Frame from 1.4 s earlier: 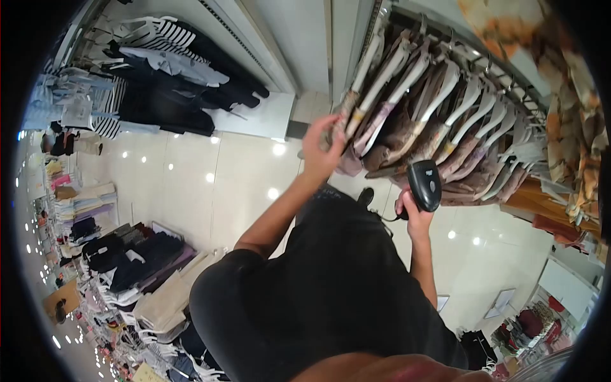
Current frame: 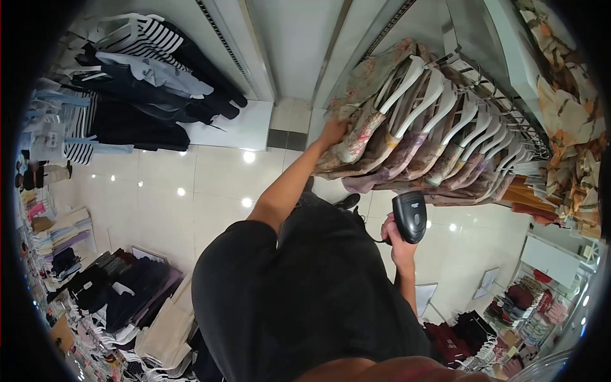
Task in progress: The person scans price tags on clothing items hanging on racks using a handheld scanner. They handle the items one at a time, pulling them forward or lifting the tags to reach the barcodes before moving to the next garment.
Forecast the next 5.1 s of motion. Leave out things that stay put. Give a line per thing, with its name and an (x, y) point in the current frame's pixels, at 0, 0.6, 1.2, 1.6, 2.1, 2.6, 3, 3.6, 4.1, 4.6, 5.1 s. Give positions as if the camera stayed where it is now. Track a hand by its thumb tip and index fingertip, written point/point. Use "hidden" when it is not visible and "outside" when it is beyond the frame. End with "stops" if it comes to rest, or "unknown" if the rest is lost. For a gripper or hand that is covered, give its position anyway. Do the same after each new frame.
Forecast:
black handheld barcode scanner: (410, 216) (380, 197) (377, 198) (378, 199) (373, 194) (374, 194) (368, 189) (366, 181) (363, 190) (396, 212) (456, 266)
white price tags: hidden (335, 140) (337, 143) (346, 135) (340, 132) (335, 125) (334, 134) (334, 132) (337, 135) (330, 152) hidden
left hand: (347, 121)/(348, 123) (345, 141)/(350, 137) (338, 135)/(355, 140) (350, 135)/(351, 132) (336, 137)/(343, 126) (329, 127)/(349, 126) (339, 154)/(341, 133) (317, 141)/(331, 126) (338, 153)/(345, 140) (330, 161)/(337, 164) (454, 232)/(455, 228)
right hand: (386, 225)/(389, 214) (361, 213)/(361, 202) (359, 213)/(360, 210) (360, 214)/(365, 217) (357, 211)/(359, 208) (357, 210)/(361, 209) (353, 206)/(356, 209) (354, 200)/(353, 195) (353, 207)/(358, 212) (386, 232)/(386, 220) (446, 274)/(444, 274)

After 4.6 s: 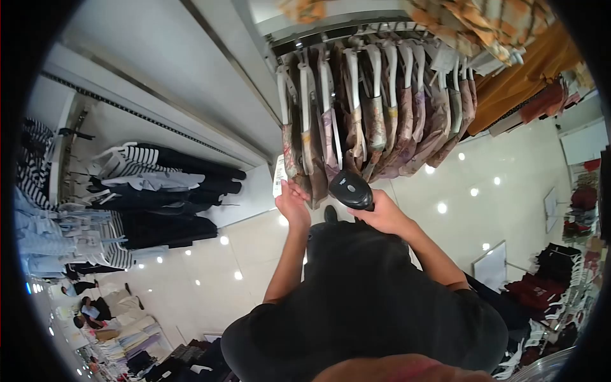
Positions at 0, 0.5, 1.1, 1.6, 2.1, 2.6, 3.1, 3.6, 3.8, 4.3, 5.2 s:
black handheld barcode scanner: (351, 191) (470, 209) (510, 225) (516, 175) (517, 140) (549, 158) (562, 175) (569, 146) (570, 141) (571, 139) (572, 117)
left hand: (283, 182)/(292, 182) (441, 177)/(441, 172) (474, 168)/(476, 160) (481, 146)/(482, 142) (482, 134)/(481, 133) (531, 130)/(530, 132) (547, 135)/(548, 133) (558, 124)/(558, 125) (562, 123)/(563, 125) (560, 115)/(559, 114) (563, 115)/(562, 115)
right hand: (351, 213)/(349, 203) (464, 223)/(464, 224) (503, 231)/(501, 227) (509, 181)/(507, 178) (512, 143)/(510, 141) (546, 158)/(545, 159) (559, 172)/(558, 171) (567, 145)/(565, 145) (568, 138)/(567, 138) (570, 139)/(569, 138) (571, 119)/(571, 119)

